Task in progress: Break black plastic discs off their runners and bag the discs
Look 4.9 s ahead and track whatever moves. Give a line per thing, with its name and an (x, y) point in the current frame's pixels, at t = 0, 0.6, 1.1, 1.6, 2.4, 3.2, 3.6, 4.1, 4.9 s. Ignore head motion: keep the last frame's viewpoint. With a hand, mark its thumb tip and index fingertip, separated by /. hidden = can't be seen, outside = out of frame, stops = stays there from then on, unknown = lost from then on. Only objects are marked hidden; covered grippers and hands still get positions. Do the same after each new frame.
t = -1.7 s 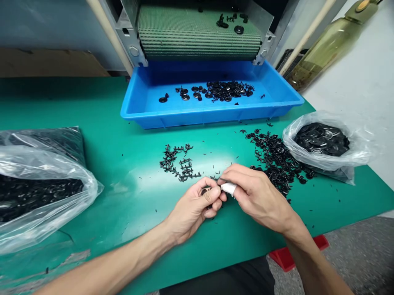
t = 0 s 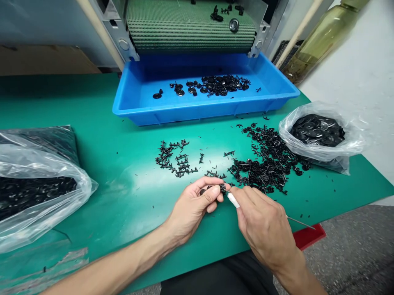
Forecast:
thin metal rod tool: (271, 210) (241, 198) (258, 198) (264, 205) (267, 200) (269, 200) (266, 202) (262, 205) (272, 200)
black plastic disc: hidden hidden hidden hidden hidden (240, 177) (226, 185) (224, 186) (222, 195)
left hand: (221, 187)/(222, 184) (219, 181)/(216, 181) (210, 175)/(215, 180) (218, 179)/(224, 182) (223, 184)/(226, 188) (216, 176)/(220, 184) (224, 181)/(227, 184) (225, 181)/(227, 180) (220, 189)/(222, 190)
right hand: (239, 198)/(229, 195) (235, 192)/(223, 186) (235, 189)/(223, 184) (245, 197)/(229, 191) (238, 194)/(229, 196) (245, 181)/(236, 177) (240, 192)/(226, 186) (243, 198)/(223, 181) (242, 198)/(230, 199)

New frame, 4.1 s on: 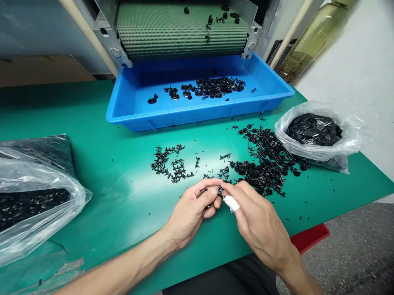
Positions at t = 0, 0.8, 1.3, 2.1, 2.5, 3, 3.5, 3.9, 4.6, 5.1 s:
thin metal rod tool: (259, 210) (268, 204) (263, 203) (254, 203) (266, 208) (268, 213) (244, 208) (273, 203) (256, 178) (252, 194)
handful of black plastic discs: (203, 195) (205, 199) (204, 196) (202, 193) (201, 192) (200, 193) (200, 195) (197, 195) (90, 203) outside
black plastic disc: (220, 191) (218, 200) (213, 190) hidden hidden hidden hidden hidden hidden hidden
left hand: (220, 186)/(223, 184) (216, 194)/(218, 195) (209, 186)/(214, 189) (220, 185)/(225, 188) (217, 183)/(222, 188) (220, 188)/(218, 191) (217, 186)/(213, 190) (206, 176)/(210, 175) (174, 178)/(179, 186) (6, 198)/(17, 193)
right hand: (239, 203)/(219, 186) (238, 202)/(227, 204) (246, 190)/(232, 179) (235, 194)/(224, 196) (242, 207)/(232, 213) (240, 207)/(225, 203) (232, 203)/(219, 201) (244, 184)/(237, 183) (223, 165)/(220, 168) (224, 183)/(217, 182)

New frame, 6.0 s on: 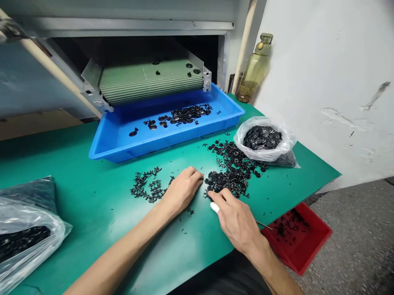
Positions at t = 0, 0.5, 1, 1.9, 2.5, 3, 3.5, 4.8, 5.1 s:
thin metal rod tool: (241, 211) (242, 215) (243, 220) (230, 218) (231, 211) (236, 212) (236, 208) (227, 206) (236, 207)
black plastic disc: hidden hidden hidden hidden (207, 203) (196, 201) (198, 203) hidden hidden
left hand: (201, 179)/(205, 178) (204, 209)/(205, 202) (202, 210)/(203, 204) (205, 206)/(200, 204) (196, 202)/(202, 195) (195, 199)/(198, 198) (196, 198)/(202, 200) (198, 199)/(202, 198) (196, 198)/(201, 196)
right hand: (225, 205)/(211, 194) (225, 199)/(210, 188) (227, 219)/(211, 211) (221, 213)/(210, 217) (211, 207)/(203, 203) (217, 207)/(206, 205) (208, 207)/(205, 208) (214, 203)/(199, 198) (219, 203)/(206, 197)

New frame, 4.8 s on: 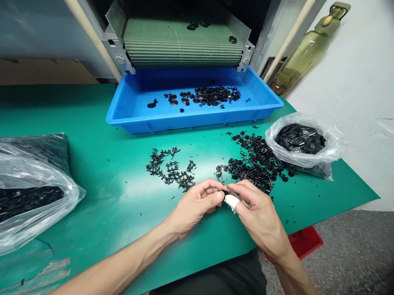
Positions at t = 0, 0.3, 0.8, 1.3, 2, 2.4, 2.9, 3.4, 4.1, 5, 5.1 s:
thin metal rod tool: (255, 206) (269, 211) (271, 205) (274, 207) (251, 191) (249, 197) (255, 204) (262, 212) (247, 203) (258, 207) (259, 208)
black plastic disc: hidden hidden hidden hidden (220, 172) (219, 187) (217, 184) (219, 186) (211, 180) hidden hidden
black plastic disc: hidden hidden hidden hidden hidden (211, 159) (211, 159) (211, 159) (211, 159) (214, 183) (215, 184)
left hand: (226, 193)/(226, 191) (222, 191)/(224, 189) (224, 193)/(226, 192) (225, 197)/(227, 196) (211, 181)/(210, 180) (219, 187)/(222, 182) (215, 182)/(216, 181) (218, 186)/(219, 182) (213, 179)/(209, 181) (214, 184)/(218, 179) (215, 184)/(220, 180)
right hand: (238, 199)/(222, 190) (247, 202)/(230, 191) (241, 200)/(229, 196) (242, 203)/(232, 202) (226, 177)/(221, 176) (222, 189)/(218, 189) (240, 199)/(227, 195) (234, 198)/(225, 199) (234, 190)/(223, 187) (238, 198)/(217, 182) (242, 200)/(225, 184)

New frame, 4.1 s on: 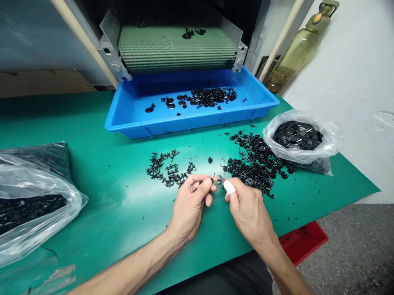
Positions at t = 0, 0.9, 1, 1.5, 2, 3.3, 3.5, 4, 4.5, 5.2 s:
thin metal rod tool: (247, 201) (257, 205) (259, 205) (260, 206) (258, 206) hidden hidden hidden (268, 210) (273, 207)
black plastic disc: (210, 160) (214, 182) (215, 184) (216, 186) (217, 188) hidden hidden hidden hidden hidden
black plastic disc: hidden hidden hidden hidden hidden (232, 189) (233, 189) (223, 192) (224, 193) (227, 200)
left hand: (212, 179)/(209, 181) (213, 183)/(218, 179) (215, 184)/(220, 179) (217, 186)/(222, 184) (218, 186)/(222, 186) (216, 181)/(219, 182) (217, 180)/(220, 184) (224, 187)/(224, 188) (224, 188)/(227, 191) (228, 195)/(232, 198)
right hand: (234, 188)/(223, 186) (238, 197)/(217, 182) (242, 198)/(225, 183) (236, 196)/(225, 194) (234, 197)/(223, 194) (247, 198)/(239, 190) (245, 195)/(234, 185) (244, 205)/(229, 192) (244, 203)/(231, 202) (245, 203)/(235, 206)

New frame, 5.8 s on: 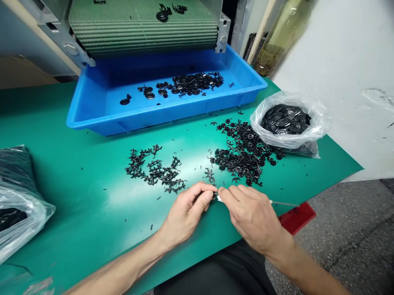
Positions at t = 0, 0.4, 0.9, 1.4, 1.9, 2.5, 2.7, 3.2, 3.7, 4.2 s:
thin metal rod tool: (257, 201) hidden hidden hidden (273, 205) (274, 210) (274, 211) (280, 215) (281, 210) (282, 210)
black plastic disc: (214, 195) (202, 184) hidden hidden hidden hidden hidden hidden hidden hidden
black plastic disc: hidden hidden (243, 183) (226, 187) (223, 188) (226, 191) stops
left hand: (213, 192)/(216, 195) (204, 181)/(204, 181) (226, 186)/(227, 190) (227, 185)/(229, 184) (224, 180)/(226, 186) (227, 184)/(230, 187) (227, 186)/(228, 189) (232, 190)/(227, 188) (231, 190)/(225, 186) (232, 191)/(224, 186)
right hand: (229, 199)/(219, 200) (248, 197)/(235, 184) (250, 188)/(241, 182) (252, 202)/(236, 189) (253, 199)/(235, 191) (252, 204)/(237, 203) (252, 205)/(234, 200) (249, 202)/(235, 202) (244, 198)/(237, 200) (244, 198)/(237, 199)

